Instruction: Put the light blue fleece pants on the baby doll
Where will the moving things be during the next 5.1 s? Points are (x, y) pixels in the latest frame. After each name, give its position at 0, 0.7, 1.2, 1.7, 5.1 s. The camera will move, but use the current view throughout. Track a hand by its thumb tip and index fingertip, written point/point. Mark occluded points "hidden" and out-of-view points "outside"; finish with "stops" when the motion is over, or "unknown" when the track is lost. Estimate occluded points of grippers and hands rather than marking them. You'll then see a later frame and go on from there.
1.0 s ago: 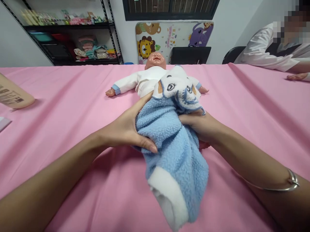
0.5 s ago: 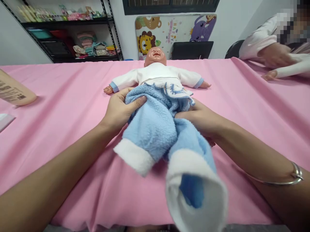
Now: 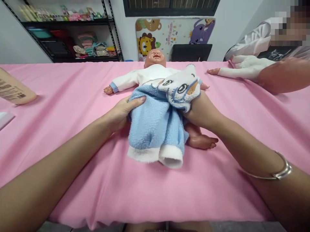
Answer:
light blue fleece pants: (160, 116) (157, 121) (157, 111) (154, 116) (171, 135)
left hand: (150, 96)/(152, 98) (152, 95)/(153, 93) (153, 104)/(154, 98) (148, 93)/(146, 97) (180, 104)/(187, 106)
right hand: (178, 107)/(169, 102) (160, 119)/(157, 101) (167, 108)/(163, 90) (161, 112)/(154, 98) (174, 84)/(168, 86)

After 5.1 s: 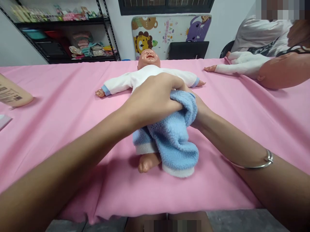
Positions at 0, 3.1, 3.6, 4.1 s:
light blue fleece pants: (167, 132) (165, 109) (164, 111) (161, 111)
baby doll in white top with blue cuffs: (150, 77) (155, 80) stops
left hand: (174, 102)/(181, 104) (216, 175)/(212, 168) (153, 102)/(143, 91) (141, 96)/(134, 95)
right hand: (169, 83)/(163, 85) (175, 92)/(180, 95) (176, 94)/(175, 92) (171, 94)/(171, 95)

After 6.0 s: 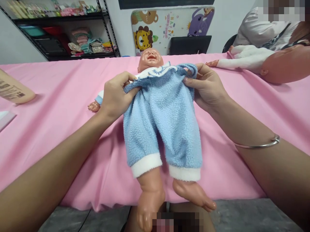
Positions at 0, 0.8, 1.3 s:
left hand: (142, 87)/(140, 88) (133, 81)/(135, 69) (140, 87)/(133, 89)
right hand: (179, 77)/(185, 74) (178, 84)/(181, 81) (185, 86)/(180, 79)

